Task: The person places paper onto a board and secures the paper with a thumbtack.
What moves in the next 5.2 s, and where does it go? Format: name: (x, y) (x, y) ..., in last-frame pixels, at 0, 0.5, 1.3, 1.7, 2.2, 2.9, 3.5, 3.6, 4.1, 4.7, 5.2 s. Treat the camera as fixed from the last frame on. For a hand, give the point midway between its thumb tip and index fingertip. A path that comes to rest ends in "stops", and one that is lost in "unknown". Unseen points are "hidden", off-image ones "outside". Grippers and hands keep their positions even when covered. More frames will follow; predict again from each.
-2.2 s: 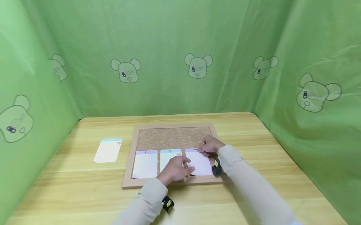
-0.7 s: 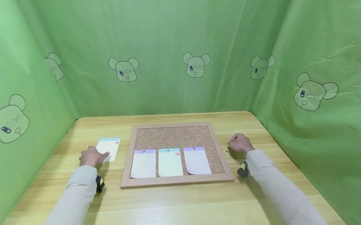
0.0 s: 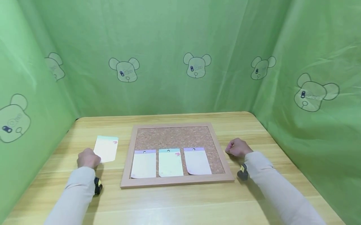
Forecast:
white note paper with blue header: (105, 148) (109, 134) (130, 134) (138, 135) (143, 139) (145, 139) stops
small metal thumbtack: (227, 151) (226, 147) (216, 141) (210, 140) (203, 139) (193, 138) (188, 138) stops
left hand: (106, 159) (115, 145) (136, 144) (143, 144) (146, 145) (146, 147) (162, 151) (163, 153) (166, 156) (160, 159) (159, 155)
right hand: (235, 151) (234, 149) (224, 142) (218, 141) (211, 141) (202, 141) (196, 141) (196, 141) (197, 141) (198, 142) (194, 142)

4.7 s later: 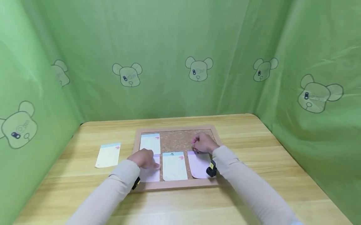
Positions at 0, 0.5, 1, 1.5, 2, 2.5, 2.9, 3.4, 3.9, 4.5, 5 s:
small metal thumbtack: (192, 141) (190, 141) (179, 140) (170, 138) (162, 136) (157, 134) (152, 132) (150, 132) (149, 134) hidden hidden
right hand: (201, 145) (198, 145) (189, 143) (179, 141) (172, 139) (167, 136) (162, 134) stops

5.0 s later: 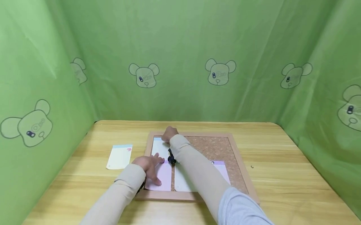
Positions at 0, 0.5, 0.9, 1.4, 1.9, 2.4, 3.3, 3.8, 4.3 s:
right hand: (175, 138) (175, 138) (175, 139) (175, 140) (179, 142) (190, 145) (221, 149) (237, 154) (251, 158)

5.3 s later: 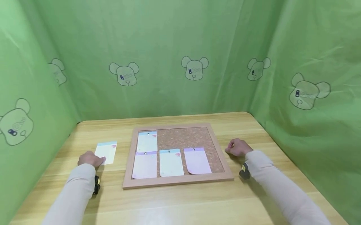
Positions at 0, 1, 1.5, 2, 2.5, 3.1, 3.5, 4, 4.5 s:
white note paper with blue header: (105, 153) (107, 153) (114, 140) (126, 139) (137, 138) (150, 137) (159, 138) (165, 139) (166, 140)
small metal thumbtack: (227, 151) (228, 150) (223, 144) (219, 141) (212, 139) (207, 137) (205, 136) (202, 136) (197, 136)
left hand: (108, 159) (109, 156) (120, 146) (133, 142) (144, 141) (159, 140) (166, 141) (171, 142) (174, 143)
right hand: (236, 150) (237, 148) (231, 145) (227, 142) (220, 139) (216, 139) (213, 138) (210, 138) (206, 137)

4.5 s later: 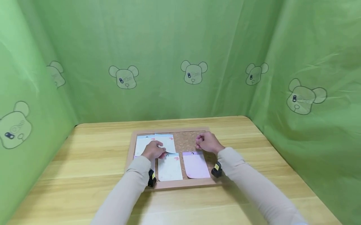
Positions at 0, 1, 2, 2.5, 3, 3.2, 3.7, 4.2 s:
small metal thumbtack: (196, 139) (192, 139) (184, 137) (178, 135) (171, 134) (171, 133) (169, 134) (167, 134)
left hand: (173, 147) (178, 155) (184, 160) (183, 159) (181, 161) stops
right hand: (205, 141) (201, 141) (193, 140) (187, 139) (181, 137) (181, 135) (178, 136) (178, 136)

